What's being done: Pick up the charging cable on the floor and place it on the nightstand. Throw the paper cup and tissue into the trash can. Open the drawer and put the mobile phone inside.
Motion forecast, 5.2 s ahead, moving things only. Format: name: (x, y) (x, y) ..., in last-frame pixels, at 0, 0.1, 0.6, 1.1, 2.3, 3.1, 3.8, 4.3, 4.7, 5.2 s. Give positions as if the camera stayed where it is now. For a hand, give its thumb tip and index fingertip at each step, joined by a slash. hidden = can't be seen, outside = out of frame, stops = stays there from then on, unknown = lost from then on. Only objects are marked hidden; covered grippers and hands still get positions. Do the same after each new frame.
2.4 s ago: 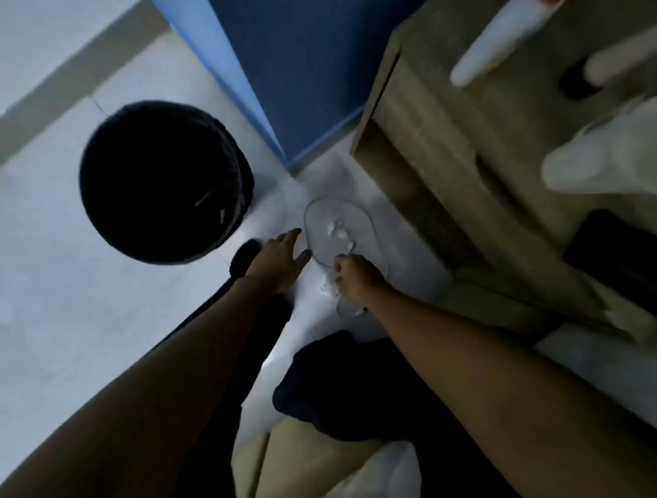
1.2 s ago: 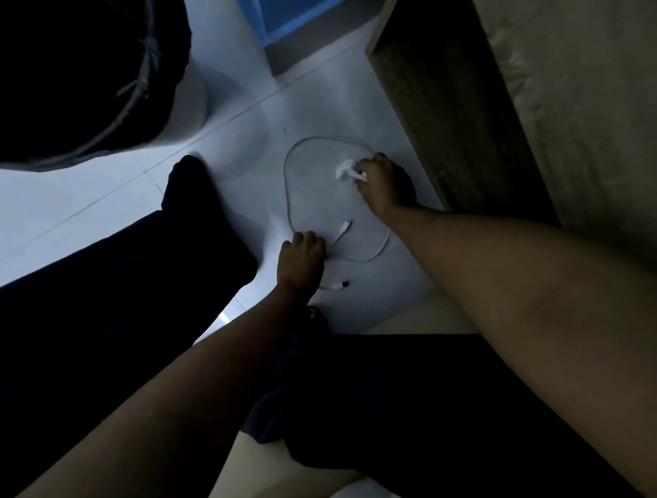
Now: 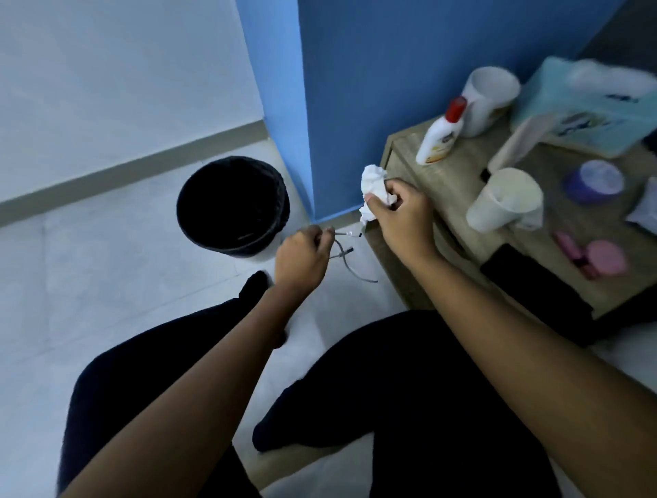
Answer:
white charging cable: (342, 253) (349, 251) (566, 230) outside (580, 202) (568, 207) stops
crumpled white tissue: (375, 191) (391, 192) outside outside (639, 243) (552, 219) (266, 202) (255, 227) (251, 235) (246, 244)
white paper cup: (503, 201) (503, 201) (503, 201) (503, 201) (503, 201) (478, 184) (215, 210) (224, 233) (245, 229) (245, 229)
left hand: (330, 228)/(317, 253) (341, 219)/(326, 248) outside/(573, 173) outside outside/(655, 119) (487, 212)/(488, 148) (225, 219)/(199, 188) (234, 242)/(211, 217) (242, 207)/(224, 177) (379, 182)/(373, 166)
right hand: (370, 197)/(374, 202) (395, 199)/(399, 205) outside outside outside (562, 217)/(563, 214) (255, 201)/(268, 208) (245, 225)/(254, 213) (269, 188)/(275, 176) (407, 231)/(408, 220)

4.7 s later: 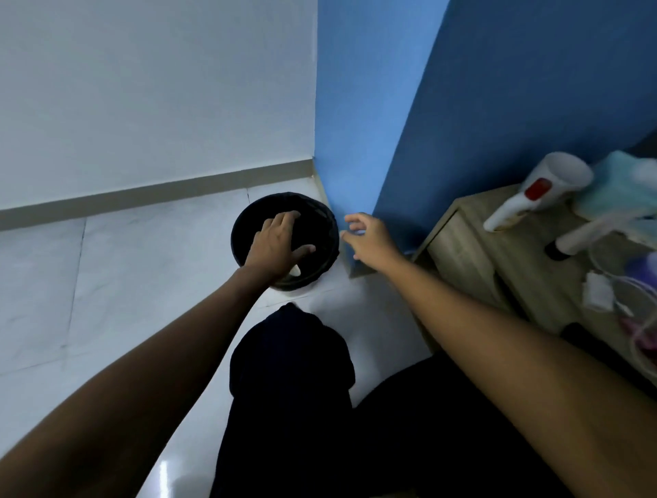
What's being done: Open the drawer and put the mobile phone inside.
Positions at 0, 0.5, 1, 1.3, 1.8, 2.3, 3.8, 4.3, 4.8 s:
wooden nightstand drawer: (493, 287) (493, 287) (501, 318) (476, 328) (459, 343) stops
black mobile phone: (606, 354) (606, 354) (606, 354) (606, 354) (605, 366) (573, 350) (433, 316) (410, 299) (407, 294)
left hand: (315, 246)/(300, 216) (460, 245)/(450, 227) (467, 262)/(458, 239) (453, 275)/(444, 250) (419, 277)/(415, 246) (418, 276)/(406, 234) (413, 281)/(395, 241) stops
right hand: (344, 233)/(347, 221) (482, 296)/(479, 284) (478, 306)/(496, 282) (464, 318)/(459, 302) (566, 356)/(588, 331) (552, 368)/(581, 329) (443, 333)/(452, 322) (415, 321)/(419, 308) (412, 313)/(415, 298)

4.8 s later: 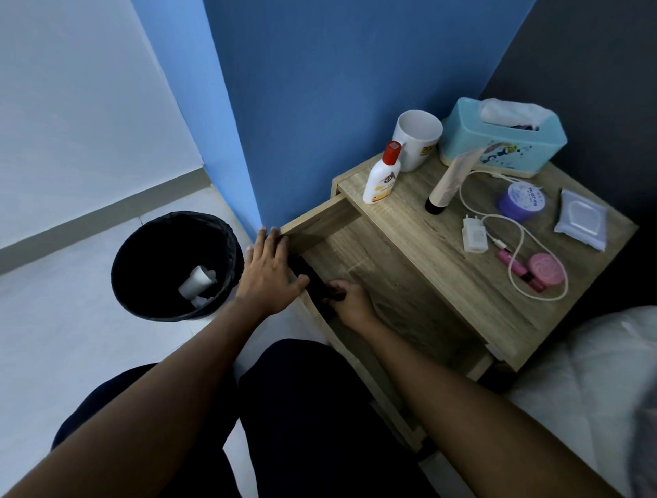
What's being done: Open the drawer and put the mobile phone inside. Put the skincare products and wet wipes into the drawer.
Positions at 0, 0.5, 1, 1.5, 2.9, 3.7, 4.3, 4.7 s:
black mobile phone: (313, 286) (334, 279) stops
purple jar with white lid: (521, 201) (521, 201) (521, 201) (528, 201) (478, 213) (363, 314) (354, 320) (349, 318)
round pink jar: (545, 269) (545, 269) (552, 272) (546, 268) (547, 257) (380, 350) (378, 353) (368, 347)
left hand: (306, 274)/(284, 237) (344, 265)/(327, 224) (516, 252)/(510, 216) (549, 215)/(530, 182) (496, 239)/(489, 178) (381, 326)/(367, 291) (366, 333)/(361, 292) (366, 328)/(352, 293)
right hand: (326, 303)/(326, 287) (406, 283)/(410, 265) (543, 281)/(553, 265) (540, 273)/(562, 260) (548, 264)/(570, 247) (386, 348)/(384, 335) (383, 352)/(387, 339) (379, 351)/(381, 342)

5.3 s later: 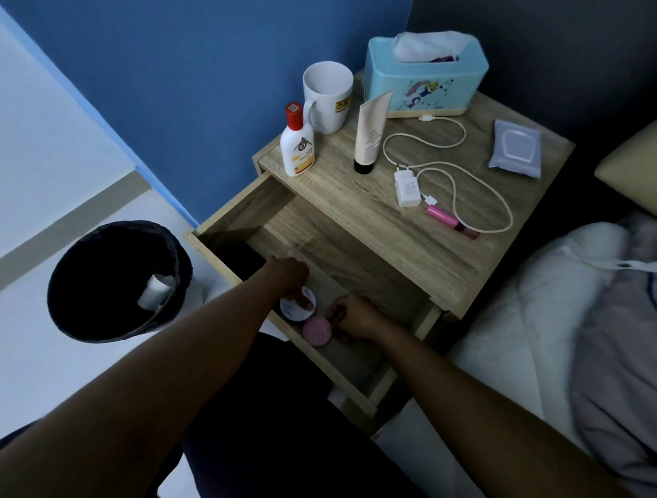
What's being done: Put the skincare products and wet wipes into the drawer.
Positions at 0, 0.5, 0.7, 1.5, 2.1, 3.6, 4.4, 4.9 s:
slim pink cosmetic tube: (451, 222) (451, 222) (451, 222) (453, 220) (345, 202) (310, 254) (322, 270) (303, 259)
lavender wet wipes pack: (516, 148) (516, 148) (516, 148) (517, 142) (440, 148) (361, 343) stops
left hand: (314, 307)/(299, 275) (369, 239)/(365, 236) (414, 226)/(422, 214) (430, 213)/(436, 204) (324, 214)/(327, 211) (298, 262)/(301, 258) (298, 268)/(306, 265) (260, 241)/(259, 225)
right hand: (337, 327)/(329, 323) (394, 269)/(391, 266) (475, 199)/(473, 195) (513, 149)/(527, 152) (463, 173)/(466, 159) (363, 323)/(364, 299) (326, 279)/(317, 270) (303, 269)/(306, 273)

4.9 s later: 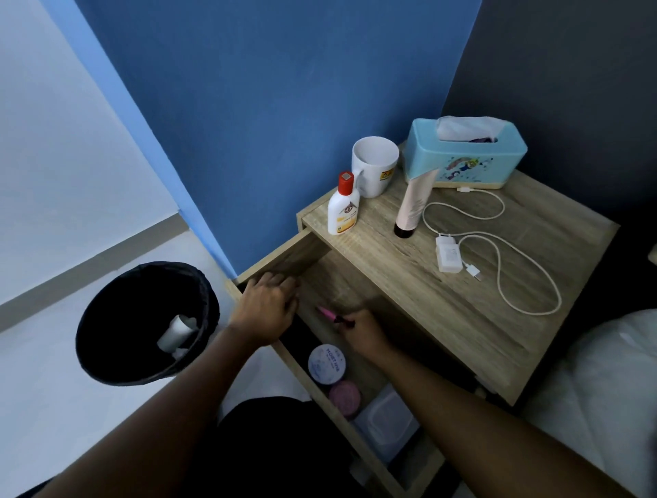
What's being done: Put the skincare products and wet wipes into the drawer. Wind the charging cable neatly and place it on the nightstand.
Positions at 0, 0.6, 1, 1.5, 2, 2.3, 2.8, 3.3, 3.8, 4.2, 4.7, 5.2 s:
white charging cable: (485, 238) (485, 238) (485, 238) (485, 238) (485, 238) (485, 238) (485, 238) (485, 238) (492, 229) (584, 248) outside outside
wooden nightstand drawer: (349, 359) (349, 359) (349, 359) (349, 359) (357, 345) (370, 333) (389, 319) stops
slim pink cosmetic tube: (335, 316) (340, 330) (382, 379) (377, 387) (398, 367) hidden hidden hidden hidden hidden hidden hidden
left hand: (298, 295)/(297, 279) (297, 294)/(294, 282) (296, 296)/(294, 283) (297, 296)/(293, 283) (312, 273)/(306, 265) (374, 281)/(372, 262) (394, 298)/(391, 273) (397, 295)/(394, 270) (400, 293)/(395, 269) (521, 296)/(503, 243) outside outside
right hand: (334, 326)/(336, 331) (355, 341)/(358, 335) (397, 357)/(395, 372) (394, 365)/(385, 362) (364, 419)/(360, 393) (399, 412)/(406, 379) (438, 367)/(439, 340) (455, 313)/(461, 306) (498, 260)/(498, 267) outside unknown

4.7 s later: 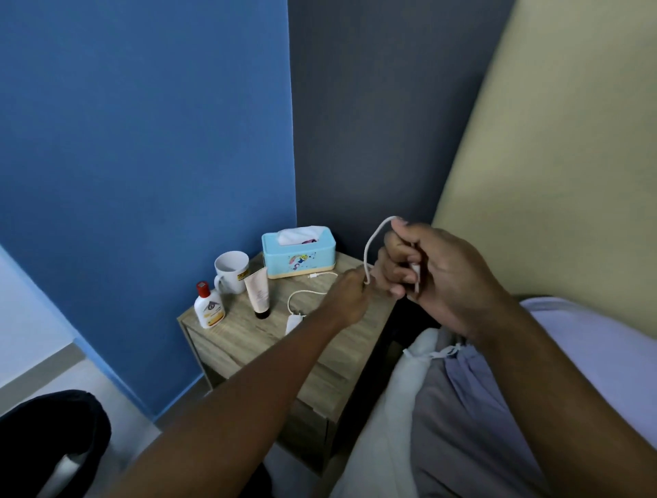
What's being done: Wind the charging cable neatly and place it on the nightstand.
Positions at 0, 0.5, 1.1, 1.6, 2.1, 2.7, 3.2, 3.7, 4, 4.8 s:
white charging cable: (366, 267) (377, 233) (349, 279) (208, 239) (125, 352) (51, 219) (153, 258) (155, 301) (106, 268) (186, 257)
left hand: (373, 281)/(371, 286) (407, 270)/(405, 285) (348, 308)/(328, 337) (183, 274)/(159, 331) (57, 313)/outside outside (136, 273)/(146, 315) (113, 322)/(100, 341) outside (159, 328)/(128, 364)
right hand: (391, 221)/(411, 258) (430, 188)/(426, 225) (351, 144)/(332, 172) (289, 159)/(252, 176) (135, 242)/(146, 286) (89, 256)/(120, 325) (147, 168)/(118, 202) (124, 241)/(131, 276) (71, 265)/(105, 344) (185, 152)/(164, 183)

